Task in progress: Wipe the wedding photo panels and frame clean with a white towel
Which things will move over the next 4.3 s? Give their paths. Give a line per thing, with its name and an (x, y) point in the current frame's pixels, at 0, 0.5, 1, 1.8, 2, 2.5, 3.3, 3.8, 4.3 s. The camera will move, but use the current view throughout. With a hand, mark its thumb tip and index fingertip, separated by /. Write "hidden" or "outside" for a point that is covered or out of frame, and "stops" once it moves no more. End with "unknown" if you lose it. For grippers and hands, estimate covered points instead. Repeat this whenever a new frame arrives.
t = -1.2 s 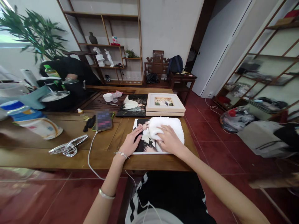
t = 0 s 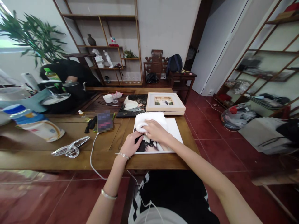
white folded towel: (150, 123) (181, 121) (173, 122) (170, 127) (167, 122) (173, 148) (168, 138) (163, 125) (166, 150)
right hand: (147, 131)/(142, 129) (185, 127)/(181, 126) (176, 132)/(165, 129) (172, 139)/(162, 138) (169, 132)/(159, 130) (176, 165)/(163, 165) (169, 152)/(160, 152) (162, 136)/(153, 132) (166, 167)/(158, 167)

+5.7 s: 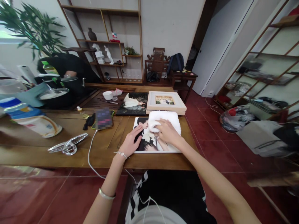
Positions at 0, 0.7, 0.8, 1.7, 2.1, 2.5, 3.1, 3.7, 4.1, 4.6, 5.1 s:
white folded towel: (164, 123) (163, 150) (167, 145) (170, 123) (194, 116) (174, 123) (173, 138) (171, 129) (173, 145) (168, 124) (170, 147)
right hand: (161, 133)/(153, 130) (173, 165)/(160, 168) (182, 156)/(169, 158) (171, 134)/(163, 133) (198, 125)/(192, 122) (174, 133)/(165, 130) (176, 153)/(166, 154) (172, 142)/(164, 142) (175, 163)/(167, 163) (161, 135)/(157, 131) (162, 168)/(159, 164)

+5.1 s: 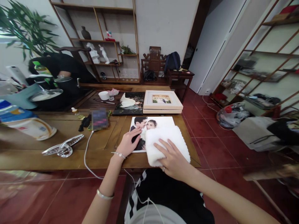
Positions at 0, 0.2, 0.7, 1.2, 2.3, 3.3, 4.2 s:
white folded towel: (167, 145) (162, 133) (161, 127) (163, 139) (168, 141) (167, 121) (170, 123)
right hand: (160, 165)/(157, 162) (153, 148)/(151, 144) (151, 142)/(151, 138) (152, 156)/(153, 152) (172, 154)/(177, 152) (167, 129)/(158, 129) (169, 132)/(162, 132)

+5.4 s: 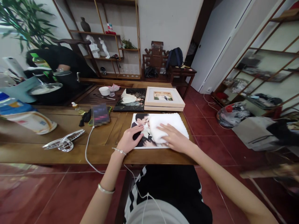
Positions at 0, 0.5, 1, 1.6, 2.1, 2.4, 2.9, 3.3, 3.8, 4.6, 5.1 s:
white folded towel: (168, 128) (168, 137) (162, 121) (163, 132) (160, 121) (164, 140) (164, 123) (154, 145) (186, 106) (172, 113) (169, 120)
left hand: (144, 134)/(146, 129) (143, 134)/(146, 129) (144, 134)/(146, 129) (143, 134)/(146, 129) (143, 133)/(145, 128) (142, 133)/(145, 128) (138, 129)/(142, 122) (133, 129)/(139, 119) (143, 135)/(146, 129) stops
right hand: (166, 141)/(160, 140) (164, 152)/(160, 151) (157, 135)/(153, 131) (160, 147)/(154, 144) (154, 133)/(149, 129) (159, 159)/(156, 157) (156, 135)/(152, 131) (154, 165)/(150, 162) (183, 118)/(183, 119) (182, 124)/(170, 119) (167, 130)/(159, 129)

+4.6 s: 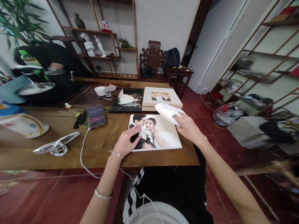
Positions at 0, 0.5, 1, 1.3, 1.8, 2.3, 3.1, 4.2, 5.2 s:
white folded towel: (170, 114) (167, 121) (170, 143) (163, 124) (166, 137) (160, 123) (161, 131) (171, 124) (173, 101)
right hand: (180, 124)/(168, 119) (165, 131)/(158, 130) (168, 158)/(162, 158) (157, 138)/(155, 133) (161, 155)/(157, 153) (154, 136)/(151, 132) (155, 146)/(150, 143) (162, 134)/(159, 130) (175, 116)/(169, 109)

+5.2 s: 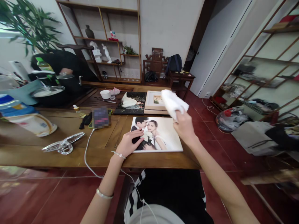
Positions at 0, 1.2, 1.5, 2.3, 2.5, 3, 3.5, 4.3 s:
white folded towel: (174, 104) (168, 122) (166, 130) (170, 122) (171, 135) (163, 128) (162, 139) (158, 123)
left hand: (144, 138)/(146, 134) (144, 138)/(146, 134) (144, 137)/(144, 129) (143, 137)/(144, 131) (144, 137)/(144, 131) (143, 137)/(144, 130) (142, 136)/(144, 130) (140, 133)/(142, 125)
right hand: (176, 118)/(170, 112) (166, 130)/(160, 129) (162, 144)/(157, 142) (168, 130)/(162, 127) (169, 150)/(162, 148) (158, 140)/(153, 137) (157, 154)/(152, 152) (153, 134)/(147, 131)

